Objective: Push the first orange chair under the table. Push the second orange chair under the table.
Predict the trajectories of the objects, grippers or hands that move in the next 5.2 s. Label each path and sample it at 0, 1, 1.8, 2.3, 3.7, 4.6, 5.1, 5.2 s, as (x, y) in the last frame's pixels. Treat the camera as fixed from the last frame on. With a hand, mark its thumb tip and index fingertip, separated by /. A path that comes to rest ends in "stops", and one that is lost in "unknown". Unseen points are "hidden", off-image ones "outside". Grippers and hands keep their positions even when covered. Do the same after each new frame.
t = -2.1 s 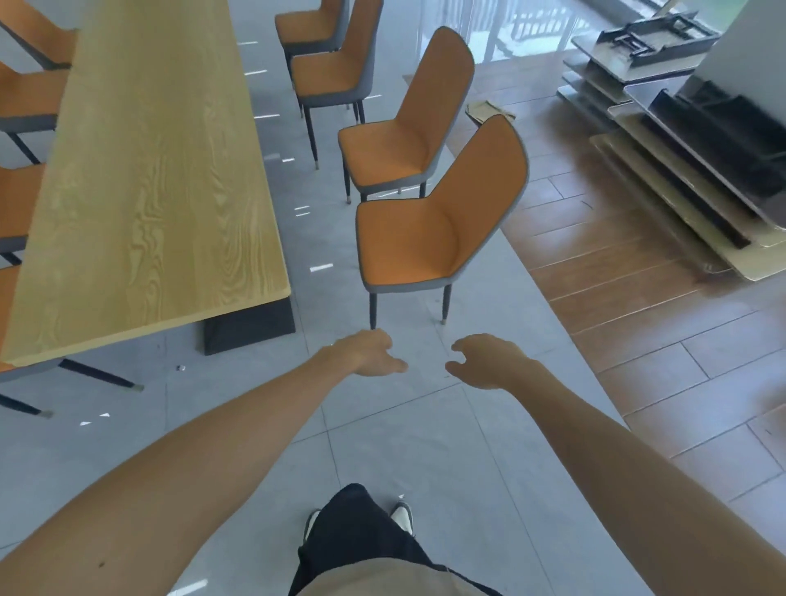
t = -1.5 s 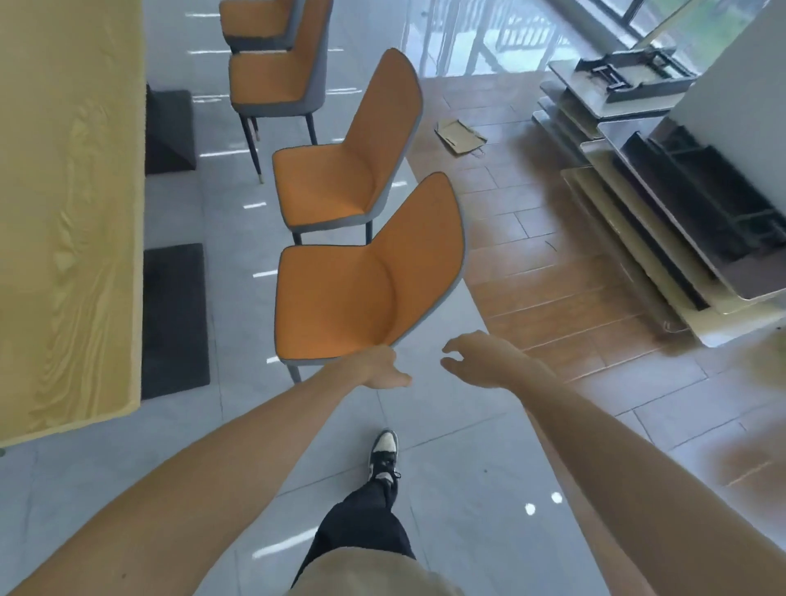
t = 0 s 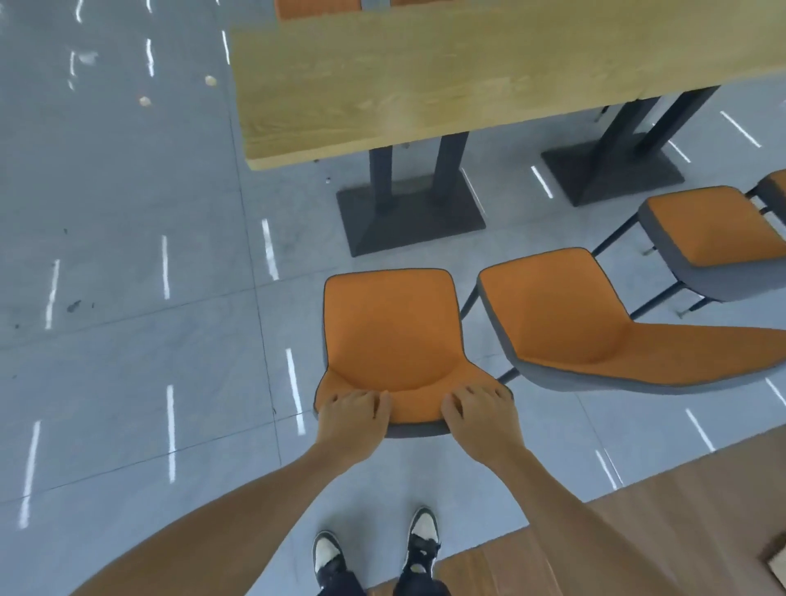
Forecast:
orange chair with grey back: (395, 344) (388, 236) (387, 225) (389, 231) stops
orange chair with grey back: (589, 326) (589, 326) (589, 326) (589, 326) (552, 294) (510, 221) (502, 212) (500, 208)
left hand: (381, 392)/(373, 426) (377, 219)/(369, 238) (380, 210)/(377, 232) (470, 223)/(446, 222) (639, 296)/(640, 327) (571, 177)/(574, 193) (576, 162)/(576, 184) (577, 166)/(579, 184)
right hand: (453, 399)/(463, 423) (442, 217)/(454, 225) (442, 199)/(453, 212) (521, 224)/(519, 218) (704, 291)/(726, 306) (625, 165)/(640, 174) (623, 154)/(637, 165) (621, 156)/(634, 169)

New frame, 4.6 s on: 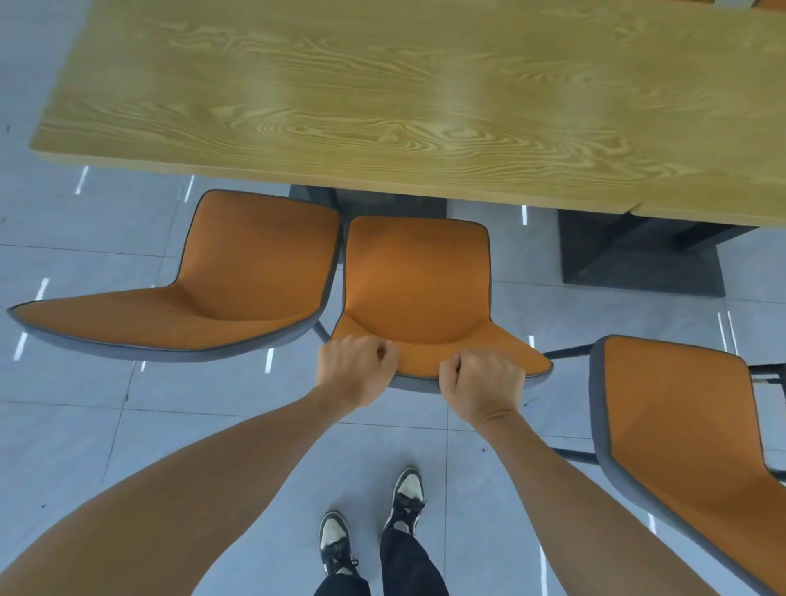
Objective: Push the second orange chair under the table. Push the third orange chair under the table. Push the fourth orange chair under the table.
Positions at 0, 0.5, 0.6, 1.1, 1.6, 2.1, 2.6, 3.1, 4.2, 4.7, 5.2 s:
orange chair with grey back: (420, 301) (421, 283) (423, 276) (386, 262) stops
orange chair with grey back: (694, 442) (694, 442) (694, 442) (694, 442) (694, 442) (682, 442) (690, 362) (700, 308) stops
left hand: (382, 341)/(366, 372) (401, 322)/(381, 356) (399, 328)/(384, 358) (595, 402)/(560, 370) outside outside outside outside outside outside outside
right hand: (462, 357)/(468, 385) (478, 334)/(486, 361) (477, 334)/(485, 361) (672, 469)/(661, 431) outside outside outside outside outside outside outside

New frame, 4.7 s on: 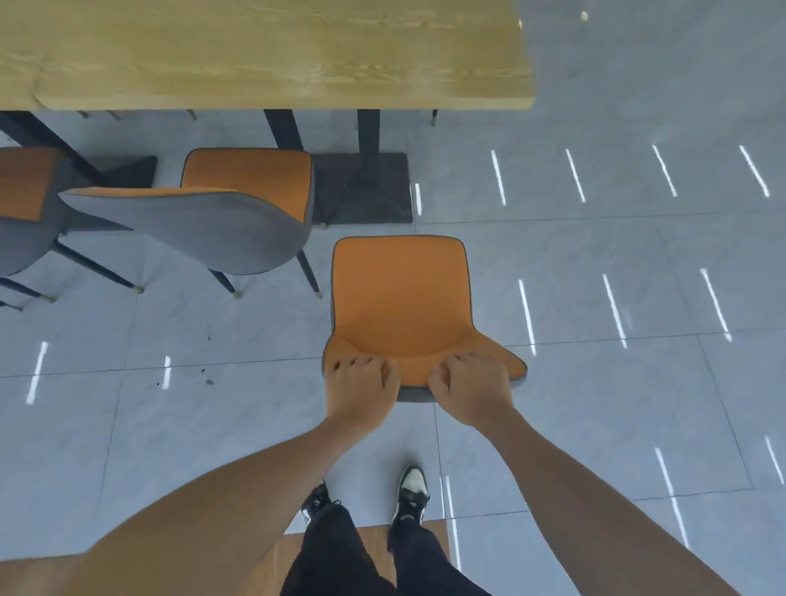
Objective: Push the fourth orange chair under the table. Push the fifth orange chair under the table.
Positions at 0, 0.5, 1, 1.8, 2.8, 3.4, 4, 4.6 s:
orange chair with grey back: (405, 313) (402, 268) (382, 192) (400, 169) outside stops
left hand: (384, 366)/(380, 392) (388, 288)/(374, 317) (366, 189)/(349, 216) (420, 167)/(408, 177) outside outside outside outside
right hand: (440, 367)/(458, 390) (446, 291)/(461, 311) (414, 195)/(427, 212) (473, 168)/(484, 188) outside outside outside outside

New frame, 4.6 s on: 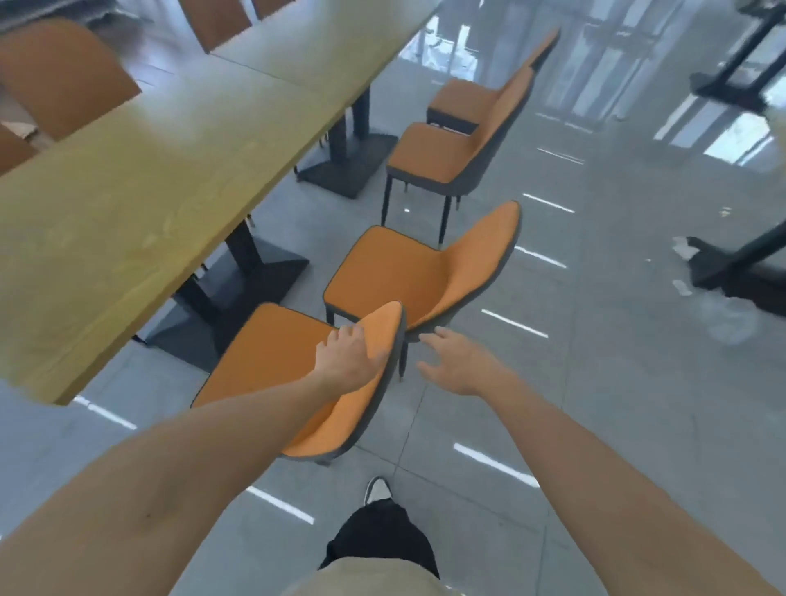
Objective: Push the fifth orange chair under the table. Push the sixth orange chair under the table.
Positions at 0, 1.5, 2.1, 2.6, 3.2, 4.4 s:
orange chair with grey back: (301, 375) (270, 361) (251, 359) (236, 360) stops
orange chair with grey back: (418, 273) (418, 273) (418, 273) (418, 273) (412, 275) (321, 256)
left hand: (384, 349)/(360, 330) (308, 345)/(311, 377) (269, 349)/(275, 378) (339, 289)/(317, 304) (499, 238)/(495, 261) (363, 208)/(372, 231)
right hand: (419, 361)/(424, 336) (327, 311)/(348, 311) (298, 313)/(317, 311) (368, 267)/(362, 268) (504, 226)/(498, 234) (382, 190)/(396, 196)

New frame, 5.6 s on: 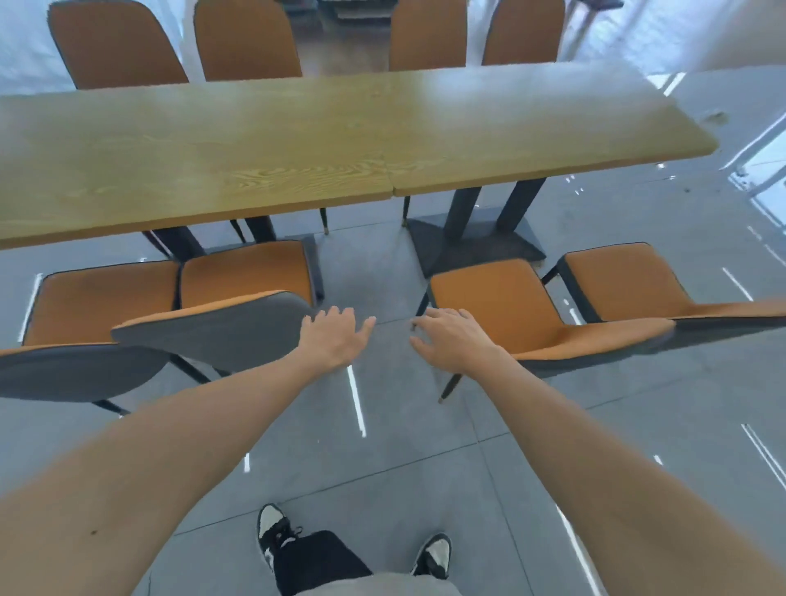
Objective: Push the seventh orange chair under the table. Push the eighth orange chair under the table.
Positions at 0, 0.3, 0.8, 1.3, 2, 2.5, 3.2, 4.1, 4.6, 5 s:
orange chair with grey back: (522, 317) (522, 317) (522, 317) (502, 326) (490, 271) (487, 258) stops
orange chair with grey back: (651, 295) (651, 295) (651, 295) (651, 295) (651, 295) (651, 295) (651, 295) (629, 301) (614, 282) (596, 257)
left hand: (371, 318)/(349, 323) (512, 301)/(486, 278) (603, 304)/(570, 282) (603, 331)/(593, 355) (560, 247)/(544, 271) (544, 232)/(531, 254) (642, 224)/(617, 231) outside/(769, 318) (733, 270)/(739, 285) (697, 234)/(708, 245)
right hand: (413, 336)/(420, 329) (538, 317)/(536, 297) (627, 301)/(634, 277) (625, 333)/(641, 345) (586, 246)/(601, 259) (572, 231)/(587, 241) (653, 229)/(639, 226) outside (767, 273)/(779, 287) (723, 240)/(734, 252)

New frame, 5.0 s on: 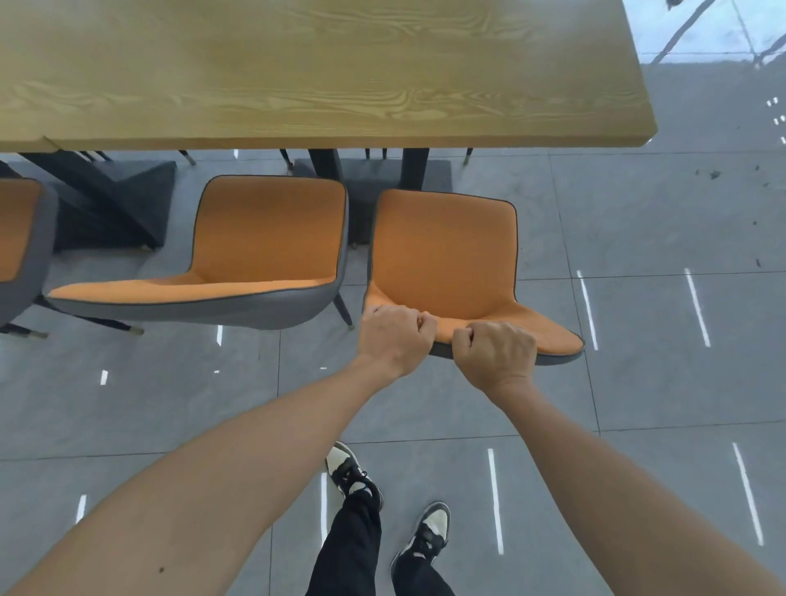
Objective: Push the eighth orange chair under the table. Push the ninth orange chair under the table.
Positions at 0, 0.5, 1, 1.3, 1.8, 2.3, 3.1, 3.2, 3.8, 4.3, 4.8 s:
orange chair with grey back: (252, 252) (252, 252) (252, 252) (253, 248) (252, 249) (277, 262) (284, 256) stops
left hand: (422, 313)/(409, 343) (439, 294)/(422, 325) (427, 287)/(416, 316) (311, 309)/(291, 285) (257, 300)/(264, 297) (297, 314)/(300, 316) (320, 297)/(324, 297) (321, 297)/(323, 298) (319, 301)/(321, 303) (295, 268)/(275, 306) (297, 272)/(279, 305)
right hand: (471, 331)/(479, 357) (488, 312)/(496, 337) (489, 310)/(504, 335) (462, 303)/(475, 316) (414, 325)/(415, 312) (423, 333)/(426, 329) (433, 332)/(433, 324) (433, 334)/(434, 324) (427, 333)/(433, 324) (424, 291)/(433, 313) (418, 294)/(431, 314)

